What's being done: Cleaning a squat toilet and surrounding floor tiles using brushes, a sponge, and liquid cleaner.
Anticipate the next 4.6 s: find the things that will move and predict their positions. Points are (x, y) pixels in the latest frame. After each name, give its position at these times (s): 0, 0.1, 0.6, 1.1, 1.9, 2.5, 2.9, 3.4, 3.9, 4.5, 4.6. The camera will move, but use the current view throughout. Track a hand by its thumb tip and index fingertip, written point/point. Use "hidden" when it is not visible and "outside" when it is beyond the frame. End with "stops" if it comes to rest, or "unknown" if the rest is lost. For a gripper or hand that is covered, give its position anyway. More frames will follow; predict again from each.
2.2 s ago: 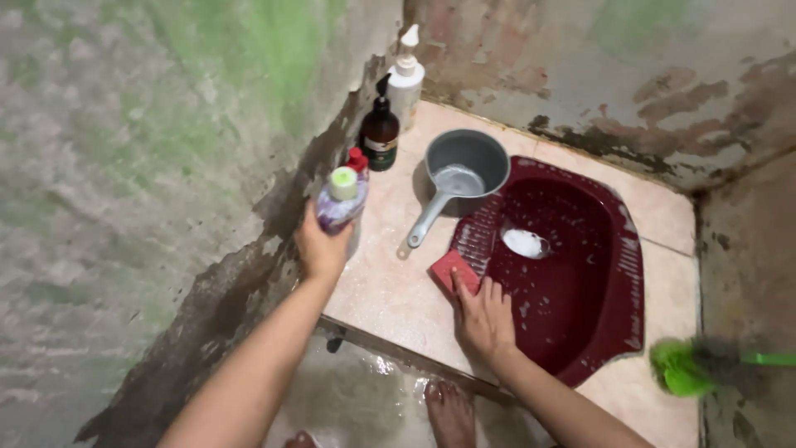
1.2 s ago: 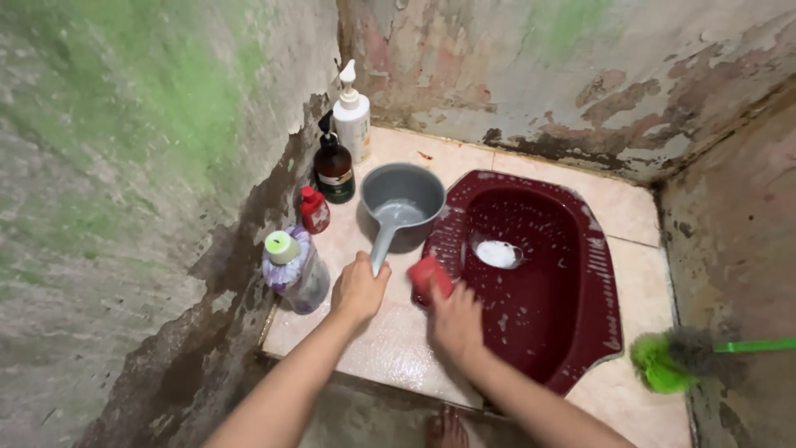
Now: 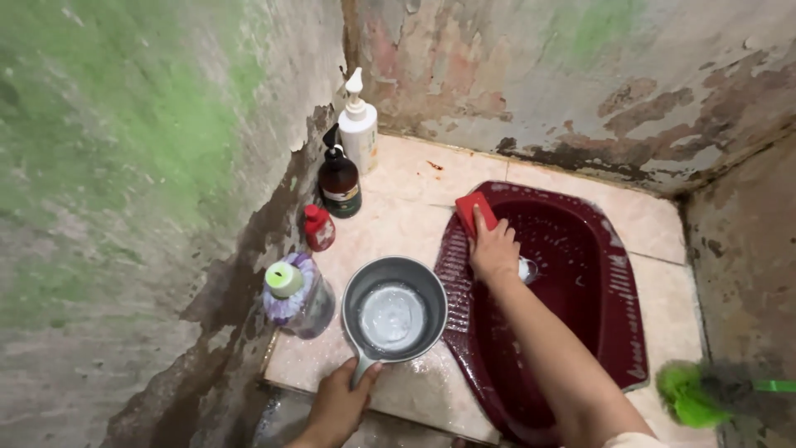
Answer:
gray plastic water dipper: (393, 312) (395, 309) (405, 252) (403, 249) (405, 258) stops
red hand scrub brush: (475, 213) (463, 229) (459, 291) (405, 369) (507, 446) outside outside outside outside outside outside
left hand: (379, 368)/(372, 377) (381, 364)/(370, 371) (401, 295)/(385, 300) (402, 329)/(351, 302) outside outside outside (357, 434)/(327, 428) (296, 407)/(281, 394) (310, 416)/(296, 409) (311, 421)/(300, 409)
right hand: (467, 244)/(475, 208) (460, 259)/(465, 223) (471, 332)/(466, 284) (415, 397)/(410, 348) outside/(519, 426) outside outside outside outside outside outside

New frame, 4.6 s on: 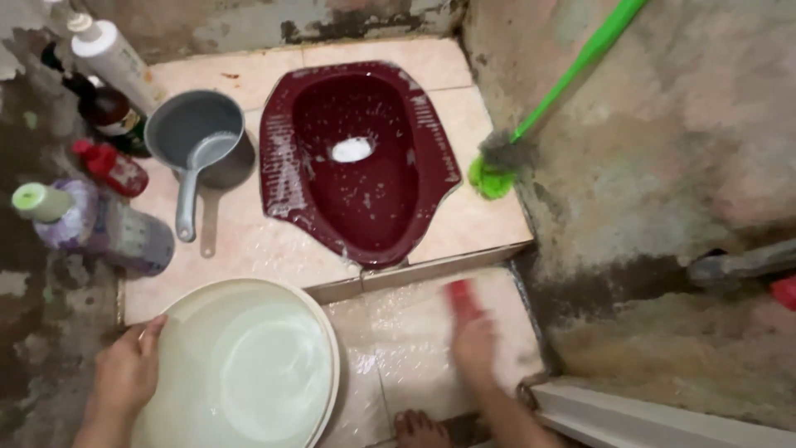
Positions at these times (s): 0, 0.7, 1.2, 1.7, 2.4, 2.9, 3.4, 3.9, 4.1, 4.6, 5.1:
red hand scrub brush: (463, 302) (442, 308) (455, 326) (476, 315) (383, 316) (460, 297) (494, 296) (499, 339) (412, 370) (380, 363) (349, 335)
white plastic bucket: (236, 368) (222, 378) (228, 372) (224, 380) (231, 394) (231, 395) (229, 394) (226, 390) (221, 391) (227, 389) (229, 389)
left hand: (156, 321)/(150, 323) (147, 319)/(138, 329) (150, 318)/(137, 328) (147, 320)/(133, 332) (149, 323)/(142, 338) stops
right hand: (448, 325)/(456, 301) (435, 332)/(451, 323) (452, 352)/(464, 324) (463, 330)/(482, 326) (385, 332)/(398, 327) (446, 314)/(460, 303) (472, 312)/(491, 286) (477, 363)/(499, 332) (429, 386)/(440, 364) (404, 380)/(400, 350) (375, 351)/(369, 330)

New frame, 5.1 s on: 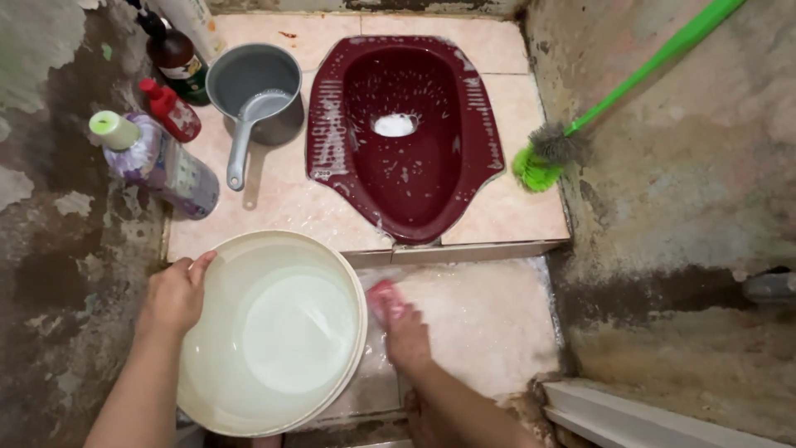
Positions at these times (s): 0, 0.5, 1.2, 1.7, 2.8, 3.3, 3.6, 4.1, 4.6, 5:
red hand scrub brush: (384, 301) (459, 278) (455, 252) (481, 247) (360, 238) (522, 213) (517, 218) (484, 200) (487, 184) (404, 246)
right hand: (407, 320)/(404, 299) (453, 303)/(464, 288) (434, 256)/(475, 254) (459, 261)/(497, 240) (368, 260)/(352, 223) (499, 226)/(522, 200) (497, 232)/(526, 204) (464, 222)/(490, 186) (472, 207)/(493, 167) (417, 275)/(396, 236)

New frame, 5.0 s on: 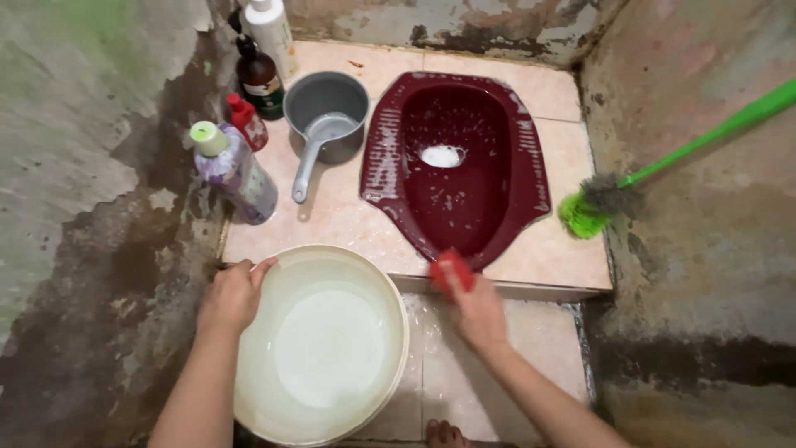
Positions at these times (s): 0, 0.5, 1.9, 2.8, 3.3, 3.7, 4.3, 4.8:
red hand scrub brush: (451, 274) (399, 262) (437, 302) (559, 306) (517, 299) (535, 302) (515, 281) (558, 262)
white plastic bucket: (320, 345) (323, 343) (316, 339) (313, 335) stops
left hand: (270, 259)/(252, 274) (275, 261)/(259, 279) (273, 258)/(254, 273) (269, 256)/(251, 266) (270, 253)/(254, 263) (269, 250)/(253, 261) (270, 250)/(253, 264) (274, 244)/(255, 252)
right hand: (458, 304)/(446, 263) (406, 283)/(388, 251) (457, 321)/(418, 303) (565, 301)/(581, 312) (517, 299)/(546, 311) (533, 299)/(567, 314) (502, 295)/(543, 271) (537, 277)/(570, 247)

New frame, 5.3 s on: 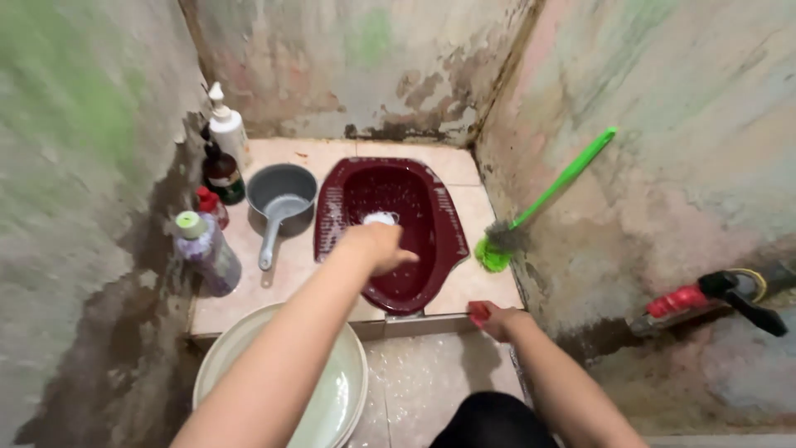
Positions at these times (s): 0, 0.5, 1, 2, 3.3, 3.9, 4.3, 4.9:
red hand scrub brush: (480, 314) (496, 296) (526, 286) (487, 192) (510, 237) (476, 189) (464, 165) (468, 209)
green long-handled toilet brush: (545, 199) (545, 199) (560, 197) (379, 153) (390, 168) (402, 169) (404, 172) (401, 186)
left hand: (415, 259)/(393, 242) (457, 249)/(450, 223) (575, 200)/(562, 189) (408, 126)/(409, 133) (421, 138)/(421, 143) (429, 140)/(430, 145) (432, 141)/(433, 148) (427, 160)/(430, 167)
right hand: (476, 318)/(481, 294) (487, 304)/(509, 282) (496, 298)/(516, 285) (476, 203)/(492, 183) (493, 244)/(515, 224) (471, 206)/(480, 182) (455, 182)/(466, 157) (459, 223)/(471, 195)

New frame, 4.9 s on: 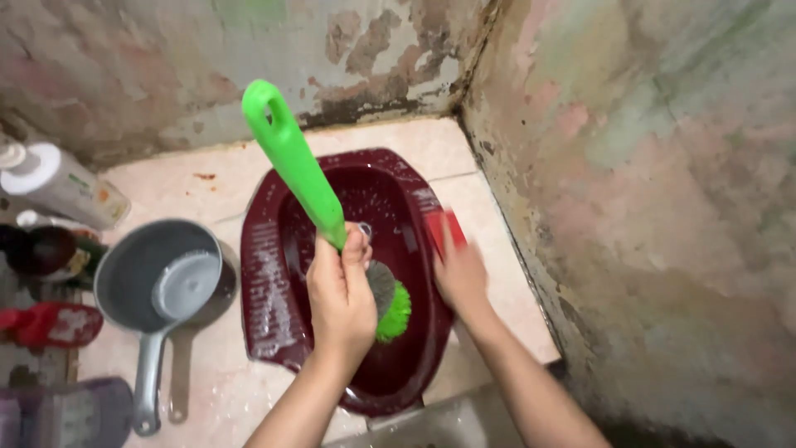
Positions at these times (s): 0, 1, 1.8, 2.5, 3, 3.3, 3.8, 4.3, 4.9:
red hand scrub brush: (444, 233) (446, 356) (513, 323) (469, 315) (473, 308) (455, 349) (442, 350) (438, 369) (434, 351)
green long-handled toilet brush: (333, 234) (263, 302) outside outside outside outside outside outside outside
left hand: (352, 234)/(363, 239) (283, 295)/(290, 312) (70, 410)/(88, 400) outside outside outside outside outside outside
right hand: (434, 255)/(447, 213) (441, 383)/(457, 340) (498, 350)/(522, 308) (449, 333)/(479, 296) (458, 330)/(475, 290) (439, 373)/(453, 325) (428, 379)/(440, 330) (429, 390)/(449, 340) (423, 373)/(439, 327)

